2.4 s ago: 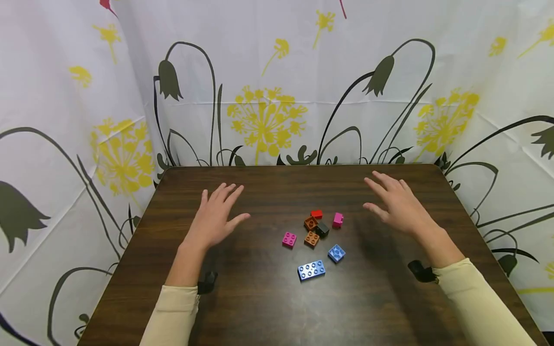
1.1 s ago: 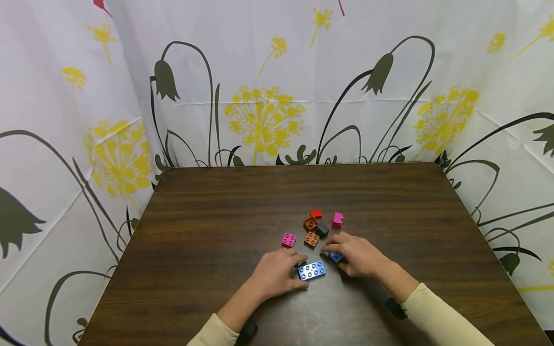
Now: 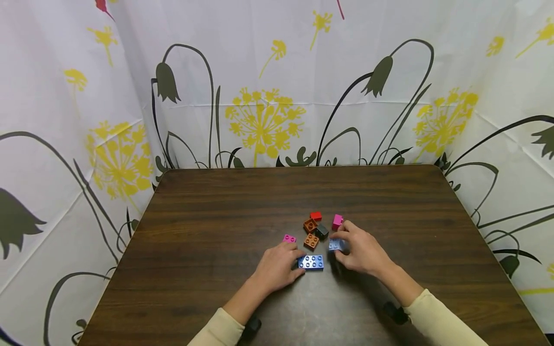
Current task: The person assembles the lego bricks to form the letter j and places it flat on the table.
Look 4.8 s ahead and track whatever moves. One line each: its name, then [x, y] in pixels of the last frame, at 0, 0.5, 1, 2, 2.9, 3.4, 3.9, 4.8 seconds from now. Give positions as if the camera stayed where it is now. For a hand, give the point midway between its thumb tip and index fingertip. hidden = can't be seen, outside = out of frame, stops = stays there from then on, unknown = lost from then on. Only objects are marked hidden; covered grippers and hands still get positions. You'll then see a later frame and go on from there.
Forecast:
small blue lego brick: [336, 246] [327, 254] [324, 260] stops
pink lego brick: [290, 239] [290, 239] [290, 239] [290, 239] [288, 245] [295, 256] [297, 260] [298, 260]
left hand: [295, 262] [294, 262] [294, 262] [288, 251] [280, 244] [287, 256] [291, 259] [294, 258]
right hand: [321, 245] [315, 254] [311, 261] [310, 260] [310, 260] [310, 260] [310, 260] [315, 251]

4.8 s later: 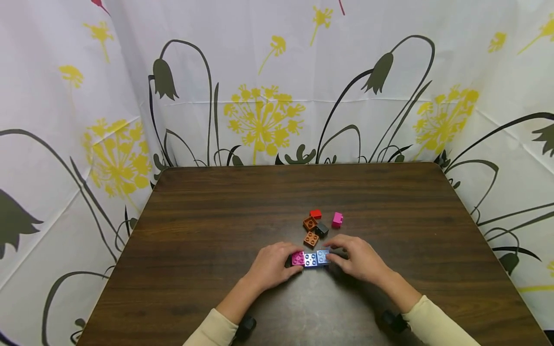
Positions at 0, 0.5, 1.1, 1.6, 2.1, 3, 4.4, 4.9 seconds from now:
pink lego brick: [338, 220] [338, 220] [340, 221] [341, 227] [327, 251] [325, 255] stops
right hand: [315, 249] [332, 218] [329, 220] [328, 225] [314, 251] [308, 255] [314, 241] [312, 229]

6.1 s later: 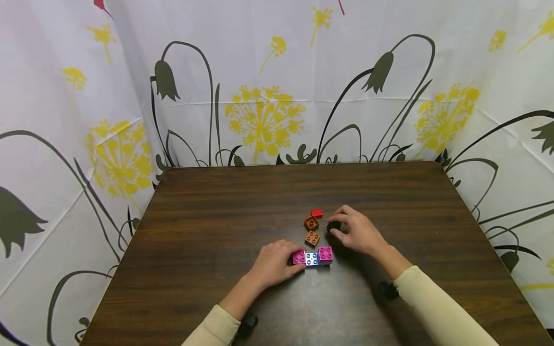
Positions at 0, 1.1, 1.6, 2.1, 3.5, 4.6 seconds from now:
black lego brick: [334, 227] [327, 248] stops
right hand: [318, 226] [316, 252] [315, 256] [316, 256] [313, 253] [301, 220]

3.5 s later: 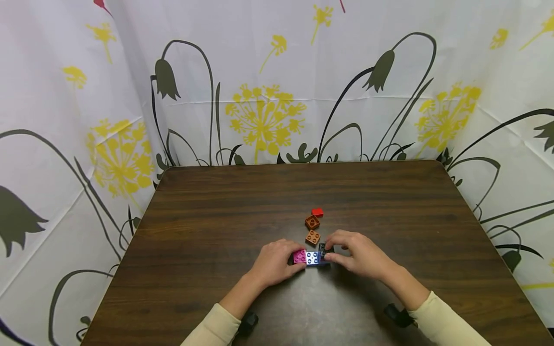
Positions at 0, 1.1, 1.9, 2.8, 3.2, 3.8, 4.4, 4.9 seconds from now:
brown lego brick: [312, 223] [312, 222] [329, 219] [332, 230] [330, 241] [328, 246] stops
right hand: [314, 252] [302, 220] [316, 218] [317, 229] [315, 241] [313, 245] stops

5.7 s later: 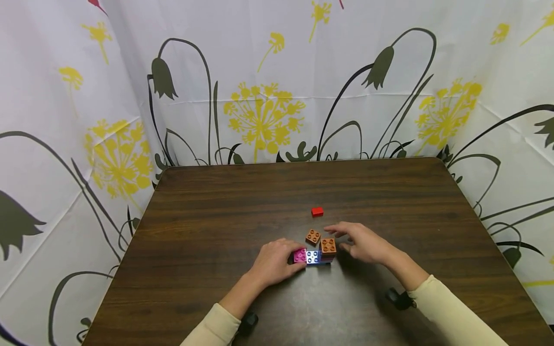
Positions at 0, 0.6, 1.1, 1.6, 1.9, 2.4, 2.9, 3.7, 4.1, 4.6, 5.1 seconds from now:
brown lego brick: [313, 237] [312, 237] [322, 237] [332, 232] [340, 227] [331, 240] stops
right hand: [320, 237] [310, 237] [314, 236] [320, 231] [327, 227] [320, 240] [317, 244] [317, 245] [316, 245] [317, 246] [318, 240]

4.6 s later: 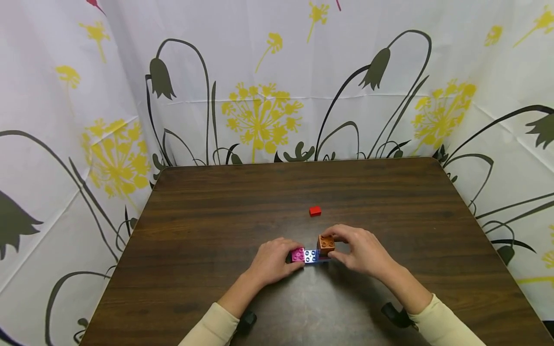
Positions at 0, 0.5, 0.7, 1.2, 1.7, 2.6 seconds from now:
pink lego brick: hidden [325, 256] [325, 255] [322, 248] stops
black lego brick: hidden [325, 252] [325, 249] [321, 240] stops
brown lego brick: hidden [325, 248] [325, 243] [320, 232] stops
brown lego brick: [326, 242] [325, 239] [325, 234] [320, 224] stops
right hand: [314, 245] [315, 239] [315, 234] [311, 222] [311, 221] [314, 215]

